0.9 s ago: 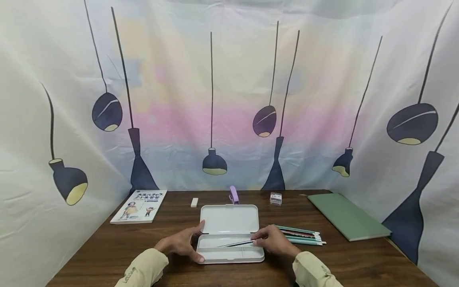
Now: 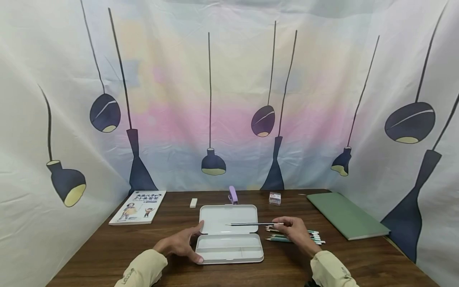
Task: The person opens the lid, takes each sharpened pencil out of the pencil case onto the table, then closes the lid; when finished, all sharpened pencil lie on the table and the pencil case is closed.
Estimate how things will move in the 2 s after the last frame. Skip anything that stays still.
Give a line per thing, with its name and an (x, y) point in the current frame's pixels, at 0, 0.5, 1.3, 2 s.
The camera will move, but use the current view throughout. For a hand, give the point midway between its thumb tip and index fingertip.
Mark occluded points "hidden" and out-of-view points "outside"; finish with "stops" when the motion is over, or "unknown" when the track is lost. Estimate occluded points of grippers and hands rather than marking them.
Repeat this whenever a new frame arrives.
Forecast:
dark striped pencil: (255, 224) (288, 230) hidden hidden
right hand: (269, 225) (299, 231) (273, 224) (250, 236)

